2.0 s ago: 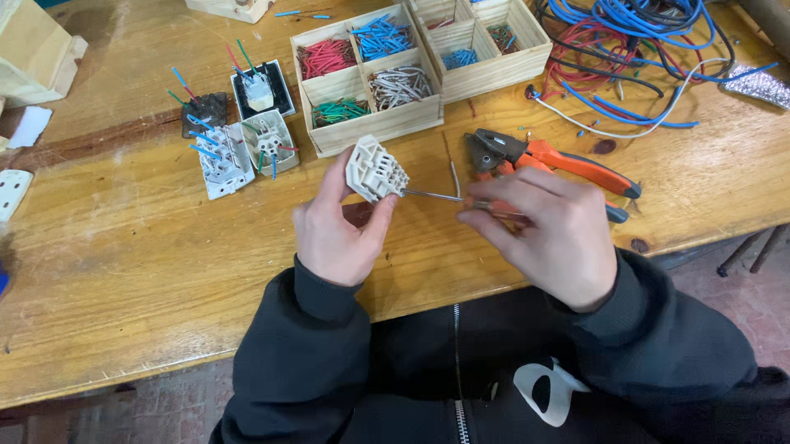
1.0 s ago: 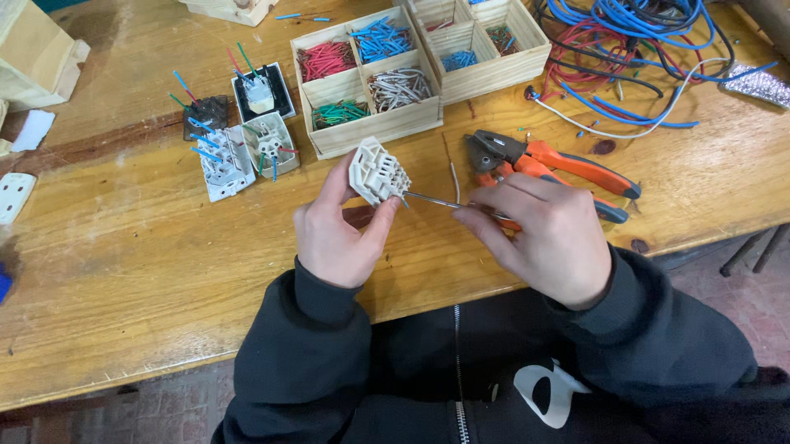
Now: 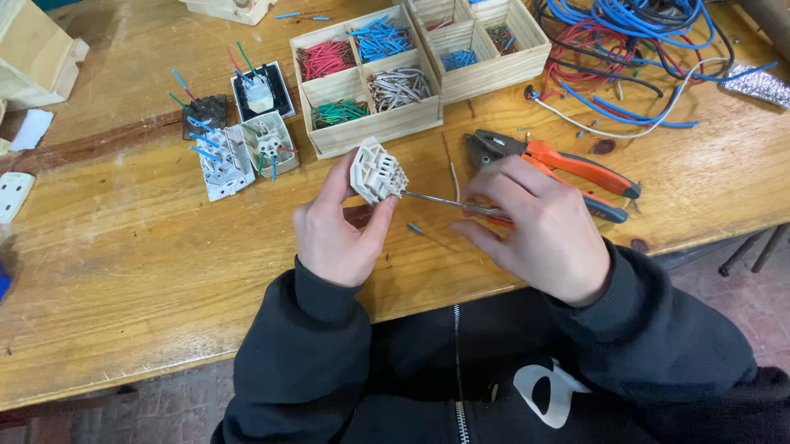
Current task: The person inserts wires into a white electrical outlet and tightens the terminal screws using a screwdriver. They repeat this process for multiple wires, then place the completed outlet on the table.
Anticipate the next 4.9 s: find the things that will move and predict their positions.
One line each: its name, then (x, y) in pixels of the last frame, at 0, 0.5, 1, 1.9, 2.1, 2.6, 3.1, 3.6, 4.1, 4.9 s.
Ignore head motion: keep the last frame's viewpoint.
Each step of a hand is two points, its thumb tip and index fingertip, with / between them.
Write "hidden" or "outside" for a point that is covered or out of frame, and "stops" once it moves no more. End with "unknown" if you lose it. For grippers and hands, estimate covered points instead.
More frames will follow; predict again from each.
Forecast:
white electrical outlet: (378, 173) (375, 172) (335, 157) (367, 170) (359, 170) (375, 182) (384, 186) (381, 183) (383, 180) (381, 176)
orange-handled screwdriver: (474, 208) (474, 213) (474, 191) (481, 234) stops
short stripped blue wire: (421, 232) (421, 232) (421, 232) (425, 237) (426, 239) (517, 235) (432, 235) (431, 235) (427, 228) (429, 215)
left hand: (391, 198)/(359, 149) (390, 197)/(358, 148) (362, 184)/(312, 138) (386, 203)/(341, 140) (376, 200)/(329, 141) (369, 195)/(346, 134) (378, 202)/(356, 136) (384, 206)/(348, 133) (393, 213)/(343, 131) (409, 213)/(337, 134)
right hand: (453, 221)/(467, 195) (465, 212)/(470, 201) (458, 199)/(471, 187) (433, 234)/(419, 222) (434, 248)/(414, 227) (521, 238)/(533, 230) (447, 253)/(452, 254) (438, 251)/(447, 247) (429, 244)/(440, 236) (431, 225)/(440, 217)

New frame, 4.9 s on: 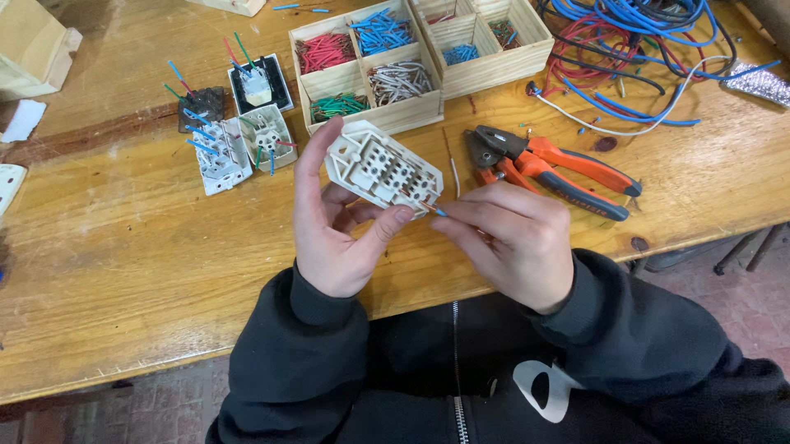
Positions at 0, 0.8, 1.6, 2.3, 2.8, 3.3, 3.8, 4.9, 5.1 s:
white electrical outlet: (384, 170) (391, 170) (399, 173) (404, 174) stops
left hand: (412, 207)/(339, 126) (420, 210)/(356, 133) (425, 211)/(370, 130) (426, 215)/(375, 133) (429, 215)/(383, 135) (427, 219)/(392, 180) (426, 215)/(383, 187) (430, 216)/(403, 151) (436, 220)/(407, 146)
right hand: (435, 220)/(443, 213) (440, 213)/(439, 203) (438, 213)/(446, 207) (444, 213)/(448, 219) (443, 210)/(450, 216) (438, 216)/(452, 216) (439, 214)/(453, 217) (450, 215)/(456, 211) (450, 216)/(448, 210)

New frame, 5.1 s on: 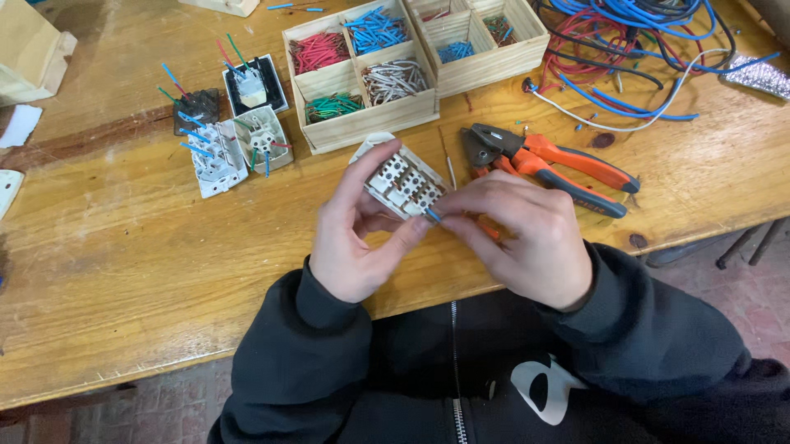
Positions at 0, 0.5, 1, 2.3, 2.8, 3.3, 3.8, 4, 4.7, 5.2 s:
white electrical outlet: (400, 180) (400, 184) (391, 181) (382, 176) stops
orange-handled screwdriver: (484, 226) (473, 222) (465, 219) (493, 213) (484, 208) (480, 211) (478, 209) (477, 206) (476, 208) (475, 212)
short stripped blue wire: (431, 215) (429, 224) (419, 215) (412, 205) (407, 203) (401, 200) (400, 202) hidden hidden hidden
left hand: (430, 221)/(399, 146) (446, 235)/(410, 155) (424, 226)/(395, 148) (410, 210)/(389, 144) (407, 203)/(386, 144) (402, 201)/(383, 145) stops
right hand: (443, 216)/(441, 211) (444, 223)/(437, 219) (458, 225)/(458, 206) (503, 220)/(505, 198) (482, 210)/(490, 199) (476, 224)/(498, 206) (468, 222)/(497, 214) (476, 217)/(495, 191) (466, 221)/(478, 209) (463, 221)/(466, 210)

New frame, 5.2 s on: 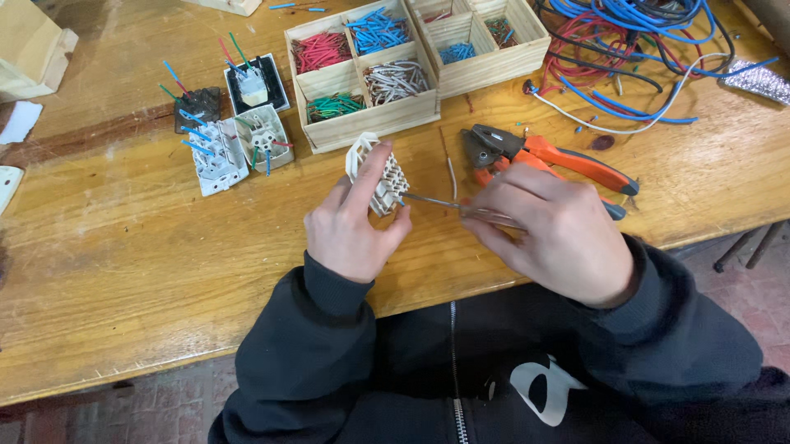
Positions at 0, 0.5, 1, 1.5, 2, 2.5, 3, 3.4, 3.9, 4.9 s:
orange-handled screwdriver: (475, 212) (474, 207) (471, 209) (470, 210) (471, 207) (472, 209) (478, 201) (475, 198) (475, 198) (457, 202)
left hand: (398, 203)/(388, 146) (400, 204)/(388, 145) (396, 202)/(387, 145) (394, 200)/(388, 146) (395, 202)/(387, 145) (398, 202)/(388, 147) (397, 200)/(383, 143) (403, 204)/(393, 147) (400, 203)/(394, 148) (394, 187)/(372, 132)
right hand: (462, 221)/(466, 210) (463, 208)/(468, 208) (467, 209)/(464, 208) (466, 206)/(463, 206) (462, 208)/(463, 199) (461, 212)/(461, 198) (465, 209)/(481, 193) (461, 208)/(476, 185) (469, 202)/(471, 199) (438, 218)/(434, 185)

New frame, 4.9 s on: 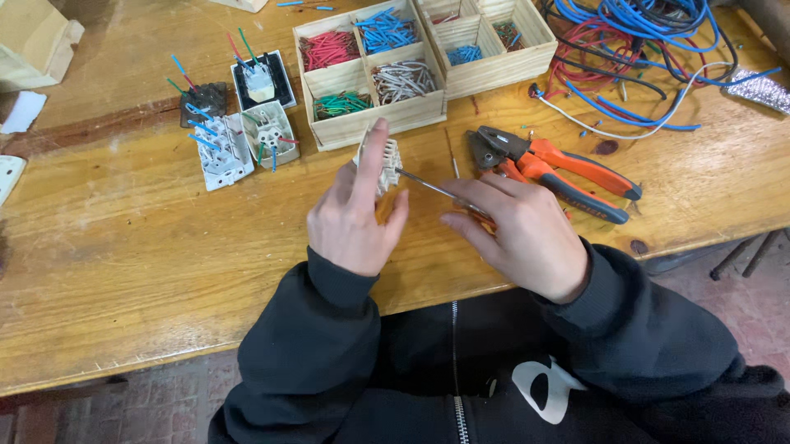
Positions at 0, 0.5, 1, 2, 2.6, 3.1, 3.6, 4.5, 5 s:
orange-handled screwdriver: (463, 202) (474, 209) (477, 208) (504, 202) (494, 206) (501, 197) (502, 200) (505, 204) (510, 195)
left hand: (400, 186)/(382, 131) (397, 186)/(366, 145) (386, 184)/(360, 143) (400, 187)/(371, 144) (399, 185)/(376, 146) (397, 186)/(375, 148) (395, 183)/(371, 143) stops
right hand: (444, 217)/(440, 185) (456, 221)/(447, 192) (448, 214)/(436, 196) (474, 217)/(461, 192) (468, 214)/(464, 196) (470, 201)/(478, 192) (460, 210)/(474, 202) (459, 222)/(476, 204) (465, 210)/(482, 199)

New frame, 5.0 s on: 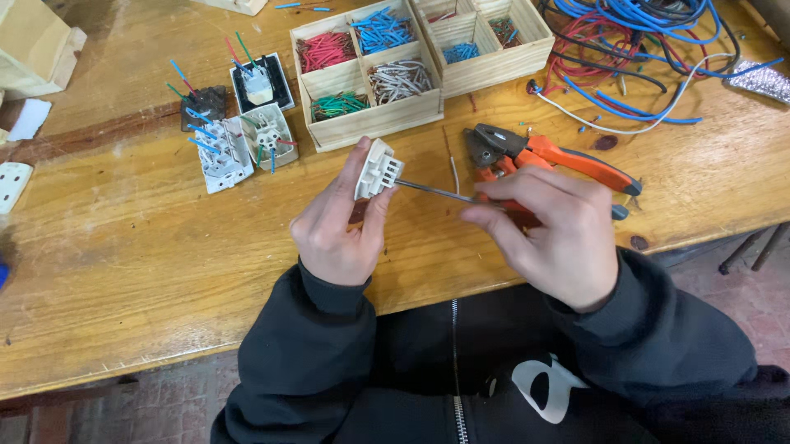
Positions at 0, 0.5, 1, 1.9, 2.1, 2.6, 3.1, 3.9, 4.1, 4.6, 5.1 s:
white electrical outlet: (379, 169) (380, 169) (369, 161) (404, 207) (408, 209) (405, 192) (406, 198) (404, 211) stops
orange-handled screwdriver: hidden hidden hidden (467, 177) (451, 172) stops
short stripped blue wire: hidden hidden (407, 187) (418, 249) (421, 251) (419, 233) stops
short stripped white wire: (452, 162) (452, 162) (452, 162) (452, 162) (452, 162) (452, 162) (448, 160) (450, 166) (434, 172) hidden (363, 248)
left hand: (391, 185)/(361, 148) (387, 183)/(361, 148) (395, 189)/(361, 150) (416, 231)/(395, 179) (418, 233)/(394, 178) (412, 220)/(386, 160) (413, 220)/(390, 161) (409, 194)/(371, 155) (411, 187)/(387, 147) (359, 171)/(333, 143) (379, 192)/(365, 174)
right hand: (461, 210)/(477, 198) (460, 215)/(469, 200) (481, 188)/(492, 162) (473, 189)/(485, 176) (469, 192)/(453, 193) (464, 193)/(457, 200) (469, 187)/(467, 201) (476, 175)/(475, 171) (478, 168)/(473, 178) (463, 181)/(457, 190) (437, 197)/(438, 205)

